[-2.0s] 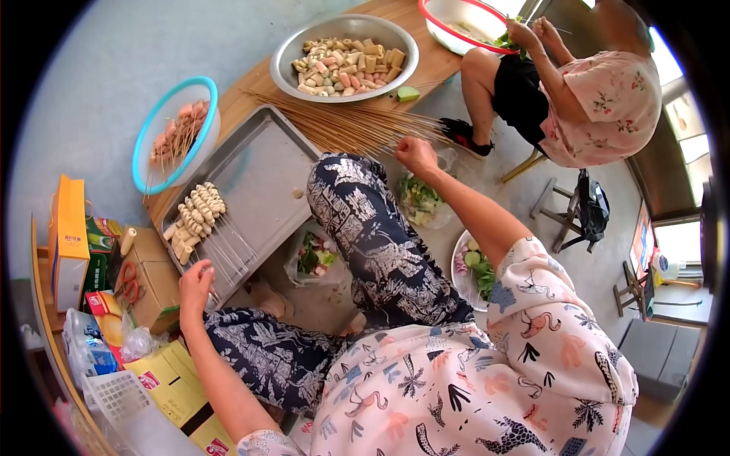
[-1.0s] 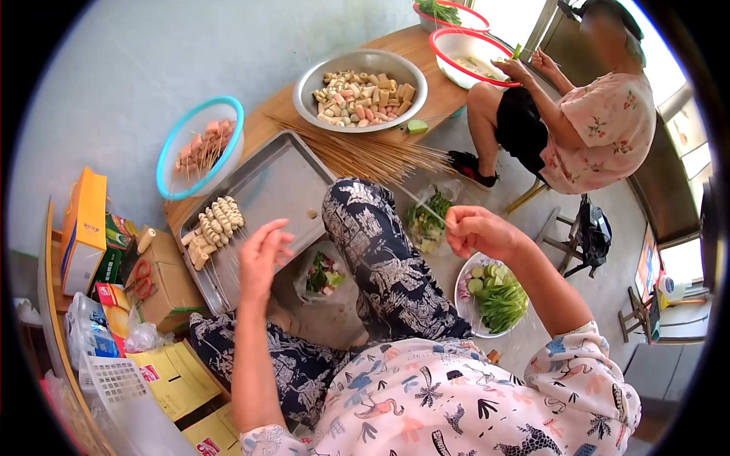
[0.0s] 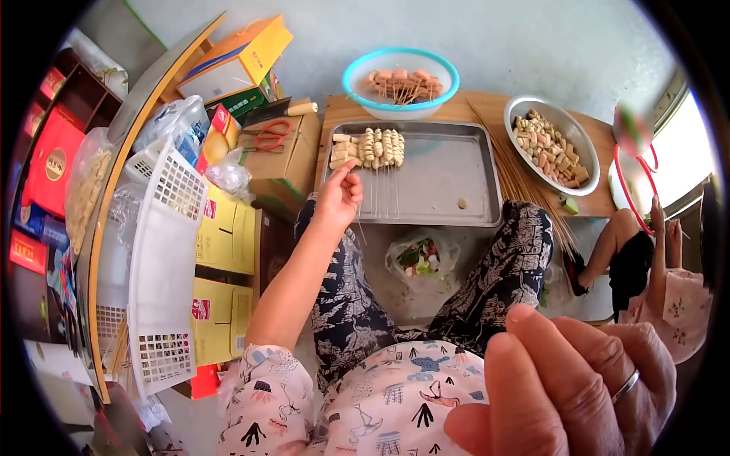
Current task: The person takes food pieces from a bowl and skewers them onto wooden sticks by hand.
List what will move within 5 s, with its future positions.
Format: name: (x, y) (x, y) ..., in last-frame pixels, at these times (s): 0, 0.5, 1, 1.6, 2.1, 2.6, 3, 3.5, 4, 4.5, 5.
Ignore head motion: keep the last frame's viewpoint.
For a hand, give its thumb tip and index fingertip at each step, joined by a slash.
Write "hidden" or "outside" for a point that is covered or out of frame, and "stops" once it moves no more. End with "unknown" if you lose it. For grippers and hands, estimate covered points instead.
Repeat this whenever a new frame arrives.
thin wooden skewer: (356, 214) hidden hidden (370, 173) (374, 174) (374, 178) (374, 194) (383, 194) (401, 185) (427, 181) (429, 182)
cream cylindrical food roll: hidden hidden hidden hidden hidden hidden hidden (561, 143) (473, 143) (459, 146) (456, 148)
left hand: (345, 166)/(353, 162) (338, 164)/(347, 158) (355, 165)/(366, 163) (369, 161)/(379, 161) (370, 161)/(381, 163) (371, 163)/(380, 163) (372, 163)/(381, 163) (383, 164)/(392, 165) (405, 180)/(414, 180) (421, 190)/(429, 194) (425, 191)/(432, 195)
right hand: (468, 351)/(487, 353) (565, 215)/(572, 212) (594, 180)/(594, 180) (568, 177)/(569, 174) (560, 176)/(562, 176) (556, 169)/(557, 168) (548, 183)/(548, 179) (566, 143)/(558, 140) (479, 138)/(473, 139) (464, 146)/(461, 144) (463, 145)/(458, 144)

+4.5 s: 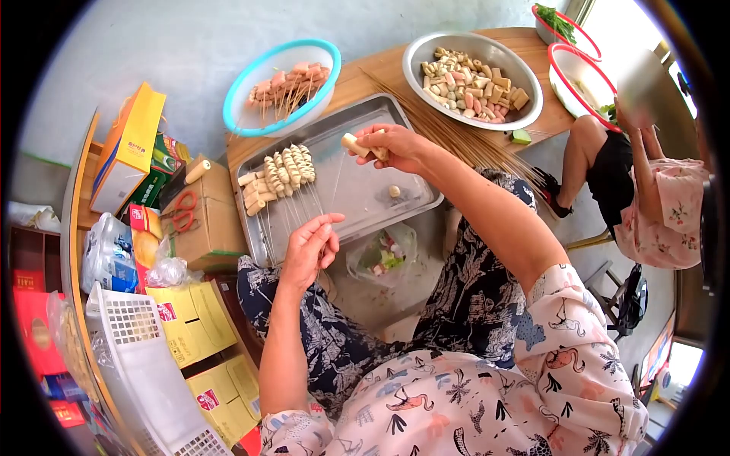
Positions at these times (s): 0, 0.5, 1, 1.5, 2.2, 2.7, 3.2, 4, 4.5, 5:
cream cylindrical food roll: (355, 145) (352, 149) (351, 151) (350, 157) (351, 155) (348, 161) (337, 186) stops
split cream food roll: (380, 152) (378, 153) (377, 154) (371, 142) (370, 141) (366, 148) (358, 168) (362, 142) (362, 139) (350, 141)
beige cylindrical food roll: hidden hidden hidden (377, 161) (377, 160) (375, 168) (369, 188) (377, 145) (382, 150) (372, 145)
right hand: (360, 142)/(358, 140) (358, 143)/(354, 142) (356, 148)/(353, 145) (353, 155)/(352, 151) (351, 154)/(352, 147) (348, 162)/(348, 151) (341, 184)/(340, 171) (366, 141)/(357, 131) (364, 139)/(360, 131) (356, 137)/(351, 133)

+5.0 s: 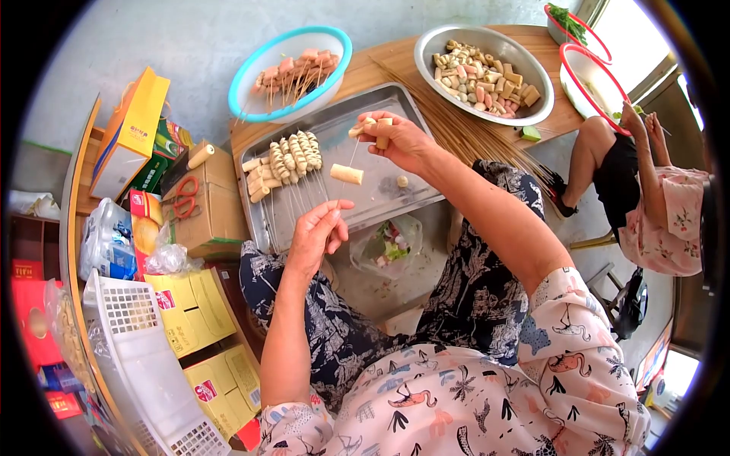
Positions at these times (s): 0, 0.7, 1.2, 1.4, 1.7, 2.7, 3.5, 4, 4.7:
split cream food roll: (360, 128) (355, 133) (353, 135) (352, 136) (350, 138) (351, 143) (354, 151) (347, 165) (352, 168)
beige cylindrical food roll: (383, 133) (380, 136) (378, 137) (379, 137) (377, 140) (377, 144) (380, 148) (382, 148) (368, 139)
right hand: (367, 124)/(362, 120) (364, 130)/(358, 123) (362, 135)/(356, 128) (361, 135)/(355, 130) (360, 138)/(354, 132) (359, 140)/(353, 133) (360, 150)/(357, 143) (364, 147)/(364, 146) (372, 136)/(366, 134)

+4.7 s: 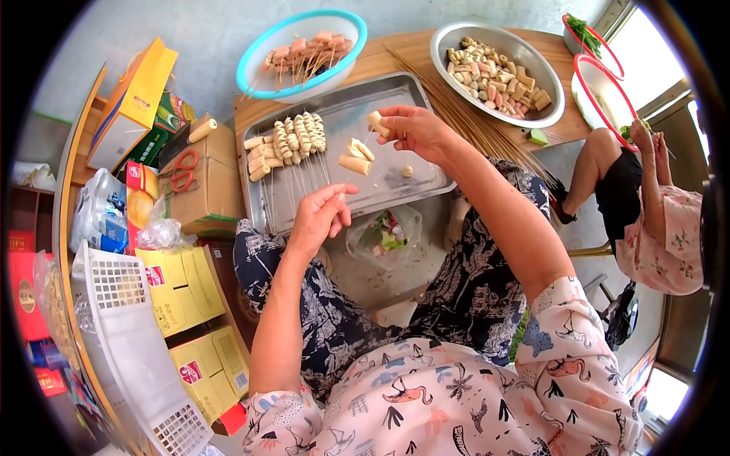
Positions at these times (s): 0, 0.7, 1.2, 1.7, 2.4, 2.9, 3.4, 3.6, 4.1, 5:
beige cylindrical food roll: (379, 123) (378, 122) (376, 128) (367, 142) (362, 141) (366, 145) (368, 151) (365, 155) (368, 149) (363, 149)
right hand: (384, 121)/(377, 118) (384, 113)/(375, 117) (380, 121)/(375, 123) (370, 137)/(365, 140) (358, 153)/(356, 155) (361, 144)/(357, 152) (357, 160)/(354, 163) (354, 167)/(353, 168) (356, 165)/(356, 163) (423, 108)/(418, 112)

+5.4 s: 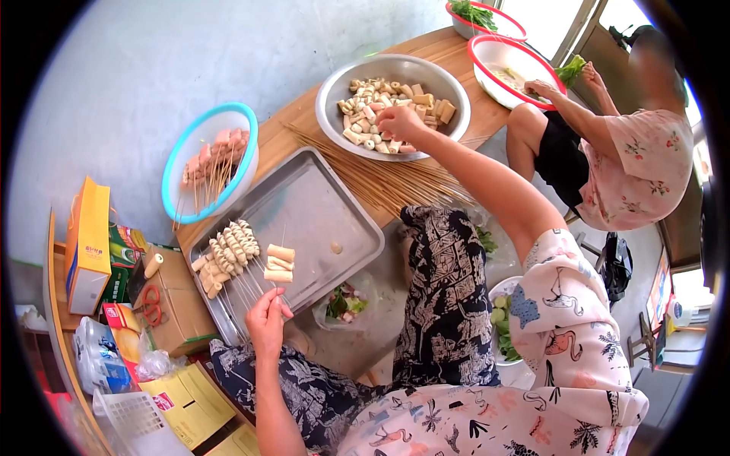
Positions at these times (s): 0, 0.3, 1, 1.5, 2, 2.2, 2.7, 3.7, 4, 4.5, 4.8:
pale cylindrical food roll: hidden hidden (323, 121) (290, 210) (278, 221) (276, 222) (274, 223) (273, 236) (271, 237) (273, 239) (272, 246)
right hand: (382, 126)/(377, 128) (358, 136)/(355, 140) (323, 120)/(324, 115) (296, 203)/(286, 204) (285, 216)/(273, 212) (283, 216)/(270, 213) (282, 212)/(269, 215) (277, 229)/(266, 227) (275, 231)/(266, 229) (277, 235)/(268, 233) (275, 240)/(269, 239)

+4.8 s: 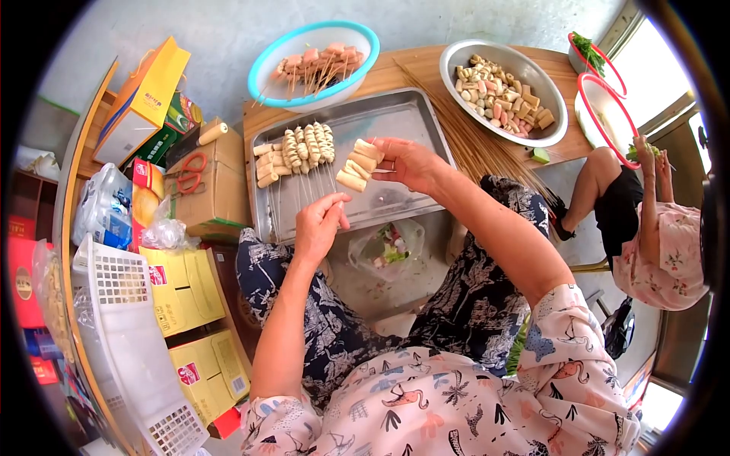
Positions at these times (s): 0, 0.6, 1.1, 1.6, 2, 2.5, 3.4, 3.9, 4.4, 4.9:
thin wooden skewer: (344, 193) (342, 191) (341, 192) (339, 190) (340, 190) (341, 192) (272, 213) (279, 212) (276, 201) (276, 201)
cream cylindrical food roll: (351, 181) (351, 180) (347, 181) (345, 181) (347, 181) (346, 182) (268, 183) (270, 172) stops
split cream food roll: (357, 171) (356, 169) (354, 168) (350, 170) (352, 170) (352, 170) (268, 173) stops
beige cylindrical food roll: (363, 161) (361, 159) (360, 159) (357, 158) (358, 158) (356, 159) (269, 163) stops
pale cylindrical food roll: (368, 150) (368, 149) (365, 148) (362, 146) (363, 146) (363, 147) (268, 153) stops
left hand: (339, 205)/(347, 201) (339, 202)/(347, 196) (340, 203)/(348, 195) (338, 201)/(348, 195) (338, 202)/(347, 197) (338, 202)/(347, 197) (273, 199)/(279, 194) (277, 176)/(280, 175) (271, 192)/(264, 185) (135, 204)/(120, 199)
right hand: (377, 145)/(367, 144) (362, 163)/(357, 161) (355, 174)/(349, 170) (359, 163)/(350, 161) (368, 157)/(357, 159) (364, 164)/(353, 162) (375, 160)/(366, 165) (370, 163)/(363, 168) (371, 169)/(364, 173) (384, 170)/(378, 171)

